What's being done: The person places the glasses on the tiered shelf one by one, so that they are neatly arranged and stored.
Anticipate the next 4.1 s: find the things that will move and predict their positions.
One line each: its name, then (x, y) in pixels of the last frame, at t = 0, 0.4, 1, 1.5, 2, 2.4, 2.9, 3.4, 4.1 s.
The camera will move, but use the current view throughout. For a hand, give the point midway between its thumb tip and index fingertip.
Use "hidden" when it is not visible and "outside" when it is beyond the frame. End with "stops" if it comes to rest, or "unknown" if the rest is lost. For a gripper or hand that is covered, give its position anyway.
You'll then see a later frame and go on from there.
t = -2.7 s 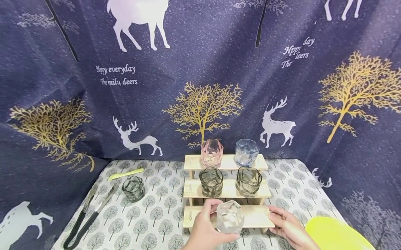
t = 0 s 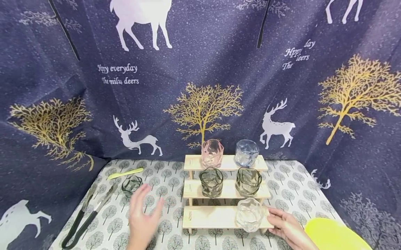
dark gray faceted glass: (132, 187) (133, 187) (133, 187) (133, 188) (137, 190) (145, 192) (164, 199) (190, 209) (209, 212)
left hand: (155, 194) (132, 182) (132, 186) (132, 187) (137, 188) (145, 190) (165, 200) (193, 210) (212, 213)

